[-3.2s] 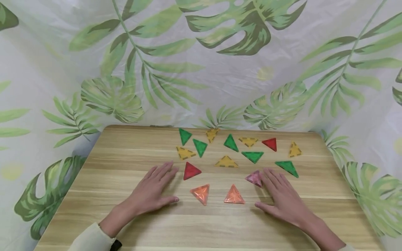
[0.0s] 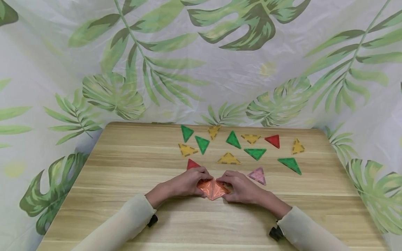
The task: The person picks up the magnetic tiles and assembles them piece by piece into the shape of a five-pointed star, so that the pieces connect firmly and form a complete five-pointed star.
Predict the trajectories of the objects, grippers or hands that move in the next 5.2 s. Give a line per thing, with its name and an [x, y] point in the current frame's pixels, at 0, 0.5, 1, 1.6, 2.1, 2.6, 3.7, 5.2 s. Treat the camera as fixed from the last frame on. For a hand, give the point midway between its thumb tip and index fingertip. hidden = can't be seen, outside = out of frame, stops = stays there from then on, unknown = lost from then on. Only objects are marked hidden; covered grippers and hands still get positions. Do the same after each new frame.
light purple triangular magnetic tile: [258, 176] [258, 176] [258, 176] [257, 176] [257, 175] [245, 184] [229, 192] [226, 191]
left hand: [203, 186] [203, 187] [206, 190] [206, 188] [205, 187] [205, 185] [206, 185] [188, 170]
right hand: [211, 187] [214, 186] [243, 177] [252, 175] [252, 176] [241, 184] [226, 194] [211, 181]

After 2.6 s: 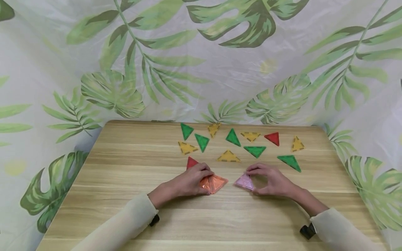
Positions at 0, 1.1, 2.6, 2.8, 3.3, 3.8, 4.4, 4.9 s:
orange triangular magnetic tile: [218, 183] [219, 183] [217, 183] [217, 182] [217, 183] [218, 179] [217, 174] [217, 174]
light purple triangular magnetic tile: [245, 182] [229, 190] [227, 189] [225, 187] [226, 187] [226, 186] [224, 181] [224, 181]
red triangular magnetic tile: [192, 163] [192, 163] [192, 163] [193, 165] [193, 166] [192, 172] [193, 183] [197, 185]
left hand: [205, 183] [206, 183] [188, 168] [185, 165] [186, 165] [185, 171] [186, 182] [190, 185]
right hand: [241, 182] [226, 191] [211, 179] [211, 184] [212, 187] [214, 184] [214, 178] [214, 178]

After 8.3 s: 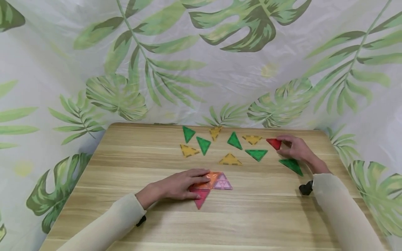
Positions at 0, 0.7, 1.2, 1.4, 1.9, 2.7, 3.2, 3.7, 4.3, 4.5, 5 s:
orange triangular magnetic tile: [203, 185] [203, 185] [203, 185] [203, 185] [203, 185] [203, 184] [195, 182] [168, 182] [144, 181] [140, 180] [132, 178]
orange triangular magnetic tile: [214, 178] [214, 178] [214, 178] [214, 178] [214, 178] [214, 176] [204, 176] [178, 176] [155, 176] [151, 174] [144, 173]
light purple triangular magnetic tile: [223, 183] [223, 183] [223, 183] [223, 183] [223, 183] [221, 182] [212, 181] [187, 180] [163, 181] [159, 179] [151, 177]
red triangular magnetic tile: [201, 197] [201, 197] [201, 197] [201, 197] [201, 197] [201, 196] [192, 195] [165, 195] [141, 195] [136, 193] [129, 191]
red triangular magnetic tile: [274, 144] [269, 151] [251, 170] [242, 182] [228, 195] [223, 195] [213, 195] [187, 194] [163, 194] [158, 193] [150, 191]
right hand: [268, 145] [263, 153] [246, 172] [237, 184] [223, 197] [218, 194] [210, 189] [185, 187] [162, 187] [159, 184] [151, 183]

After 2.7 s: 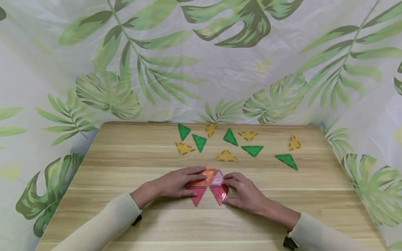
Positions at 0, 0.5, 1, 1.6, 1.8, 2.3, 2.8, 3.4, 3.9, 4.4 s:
orange triangular magnetic tile: [200, 182] [191, 181] [164, 181] [139, 181] [135, 180] [127, 178] [121, 178] stops
orange triangular magnetic tile: [210, 174] [200, 174] [174, 175] [150, 175] [146, 174] [139, 173] [131, 172] stops
light purple triangular magnetic tile: [217, 179] [209, 179] [183, 179] [160, 180] [155, 179] [148, 178] stops
red triangular magnetic tile: [197, 195] [189, 194] [161, 195] [136, 195] [132, 194] [124, 193] [112, 191] stops
red triangular magnetic tile: [219, 193] [210, 194] [184, 193] [159, 194] [154, 193] [146, 192] stops
left hand: [194, 184] [185, 183] [159, 183] [135, 185] [132, 183] [124, 181] [130, 174] [156, 160] [167, 153] [172, 150]
right hand: [215, 191] [206, 187] [181, 186] [158, 186] [154, 183] [147, 182] [151, 180] [195, 168] [236, 161] [266, 157]

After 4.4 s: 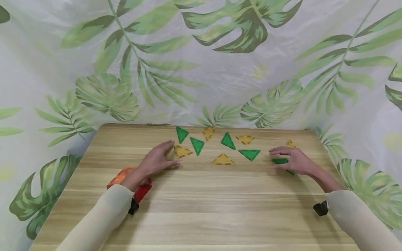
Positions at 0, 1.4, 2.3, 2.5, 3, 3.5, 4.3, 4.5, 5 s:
yellow triangular magnetic tile: [182, 151] [182, 152] [180, 155] [179, 160] [188, 174] [192, 183] [197, 185] stops
green triangular magnetic tile: [281, 162] [284, 167] [282, 167] [278, 166] [258, 173] [232, 182] [214, 184] [210, 185] [208, 183]
left hand: [170, 152] [173, 151] [171, 154] [170, 158] [179, 169] [185, 179] [190, 180] stops
right hand: [263, 160] [276, 171] [275, 170] [271, 170] [252, 176] [225, 186] [207, 189] [204, 189] [200, 187]

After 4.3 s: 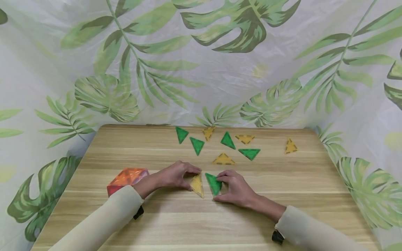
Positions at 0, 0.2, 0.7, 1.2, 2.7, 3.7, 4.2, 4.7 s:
yellow triangular magnetic tile: [197, 185] [197, 185] [198, 185] [188, 181] [162, 173] stops
green triangular magnetic tile: [214, 184] [210, 184] [208, 183] [198, 181] [172, 173] stops
left hand: [190, 180] [191, 179] [190, 180] [180, 177] [164, 147] [173, 139] [175, 141] [171, 146]
right hand: [207, 189] [204, 189] [201, 187] [193, 180] [204, 162] [275, 147] stops

